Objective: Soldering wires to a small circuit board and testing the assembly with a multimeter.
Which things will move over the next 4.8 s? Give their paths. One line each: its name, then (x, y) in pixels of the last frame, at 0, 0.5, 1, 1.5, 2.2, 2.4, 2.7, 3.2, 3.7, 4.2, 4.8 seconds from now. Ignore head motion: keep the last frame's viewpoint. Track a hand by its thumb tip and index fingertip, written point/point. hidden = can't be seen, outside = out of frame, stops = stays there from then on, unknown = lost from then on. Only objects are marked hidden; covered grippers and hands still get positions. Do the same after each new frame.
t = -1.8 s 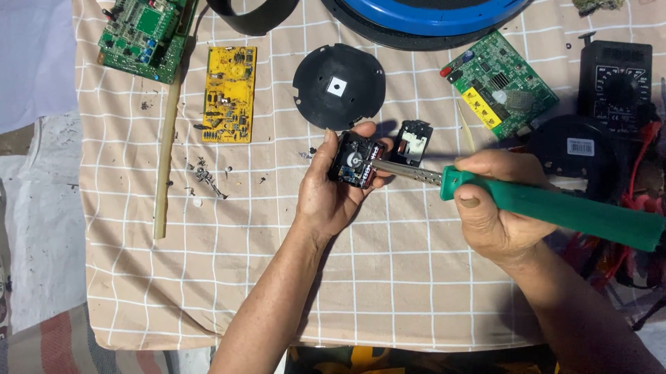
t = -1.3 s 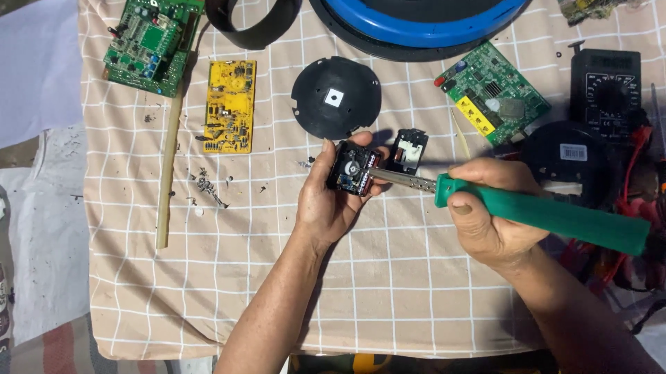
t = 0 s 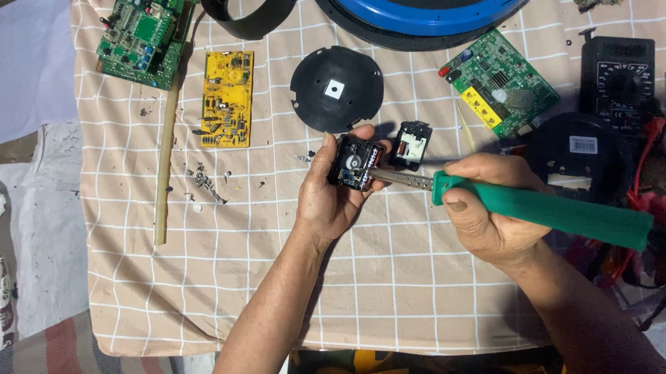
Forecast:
green-handled soldering iron: (512, 202) (508, 199) (527, 195) (518, 195) (521, 209) (520, 211) (521, 214) (582, 97) outside outside outside
right hand: (454, 192)/(460, 166) (453, 187)/(457, 164) (471, 183)/(478, 162) (464, 183)/(469, 159) (465, 199)/(474, 170) (462, 202)/(470, 172) (462, 207)/(469, 175) (559, 89)/(572, 68) outside outside outside

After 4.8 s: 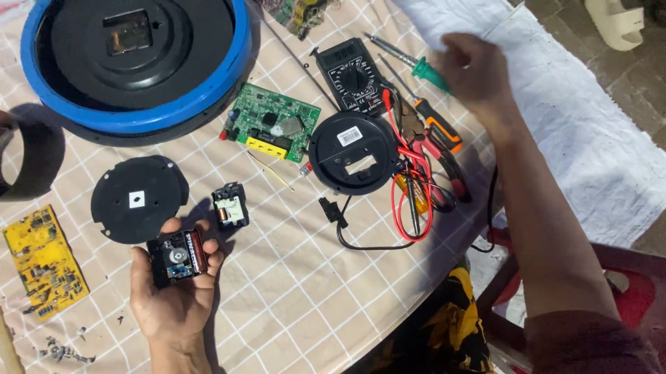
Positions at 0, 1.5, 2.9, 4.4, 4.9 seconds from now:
green-handled soldering iron: (425, 71) (422, 86) stops
small black circuit module with battery: (178, 257) (172, 281) (168, 283) (206, 285) (193, 299)
round black cover with barcode sticker: (354, 153) (284, 133) (283, 124) stops
black multimeter probe with lead: (413, 208) (413, 208) (404, 227) (384, 180) (459, 138)
left hand: (135, 250)/(175, 225) (136, 260)/(178, 228) (126, 263)/(175, 228) (203, 248)/(187, 239) (200, 251)/(188, 243)
right hand: (436, 54)/(437, 43) (303, 169)/(301, 161) (410, 217)/(402, 212) (405, 182)/(386, 178) (445, 149)/(441, 136)

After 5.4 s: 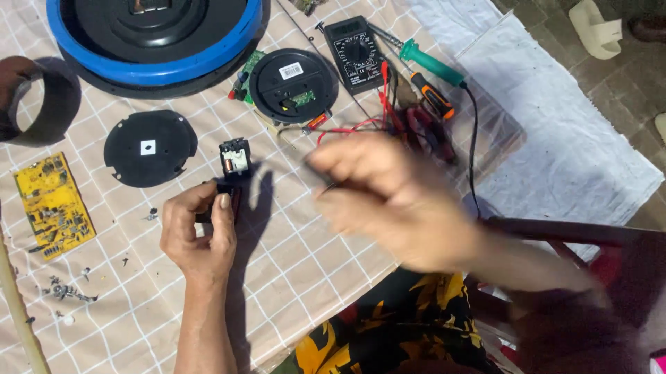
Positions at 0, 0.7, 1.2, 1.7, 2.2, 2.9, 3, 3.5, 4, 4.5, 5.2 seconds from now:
small black circuit module with battery: (223, 201) (204, 192) stops
black multimeter probe with lead: (325, 177) (278, 233) (227, 203) (237, 194) (234, 198) (250, 217) (259, 217) (247, 227) (268, 232) (280, 226) (276, 191)
left hand: (218, 195)/(211, 187) (233, 199)/(227, 189) (273, 219)/(255, 213) (248, 211)/(233, 202) (236, 216)/(225, 202) (248, 223)/(246, 212) (258, 224)/(256, 215) (243, 235)/(244, 225) (260, 239)/(264, 226) (274, 233)/(279, 220) (276, 197)/(278, 188)
right hand: (324, 204)/(312, 166) (269, 226)/(270, 208) (241, 196)/(244, 184) (295, 155)/(287, 149) (337, 140)/(338, 134) (350, 126)/(343, 113) (345, 123)/(341, 111) (344, 107)/(343, 108) (332, 108)/(339, 109) (320, 128)/(325, 125) (308, 169)/(302, 161)

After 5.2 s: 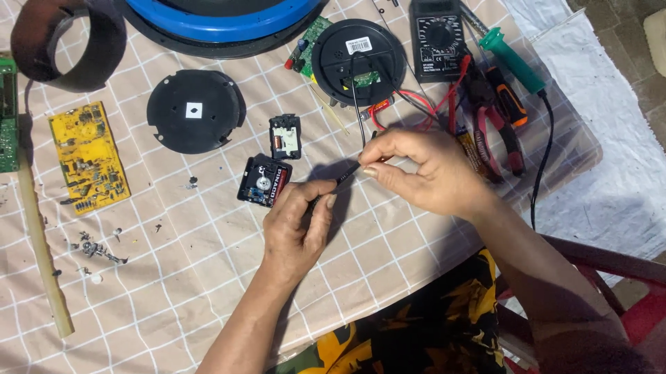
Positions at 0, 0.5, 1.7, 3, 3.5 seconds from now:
black multimeter probe with lead: (331, 188) (330, 189) (389, 139) (189, 234) (150, 186)
red multimeter probe with lead: (453, 109) (453, 109) (453, 109) (453, 109) (447, 137)
left hand: (328, 193)/(332, 185) (332, 193)/(331, 185) (348, 199)/(338, 184) (203, 232)/(216, 198) (147, 198)/(166, 172)
right hand: (369, 168)/(364, 158) (383, 161)/(375, 144) (412, 120)/(419, 98) (500, 98)/(498, 94) (464, 144)/(441, 128)

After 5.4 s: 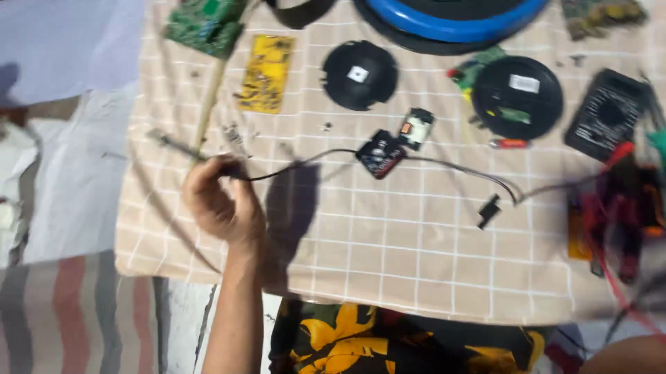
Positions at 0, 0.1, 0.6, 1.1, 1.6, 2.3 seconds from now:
small black circuit module with battery: (380, 154) (380, 154) (380, 154) (377, 148) (378, 149) (369, 146)
black multimeter probe with lead: (193, 154) (213, 150) (322, 117) (310, 128) (308, 128) (303, 130)
left hand: (240, 168)/(212, 164) (229, 160)/(215, 157) (297, 122)/(307, 119) (273, 139)/(294, 137) (268, 144)/(289, 135) (264, 144)/(285, 134)

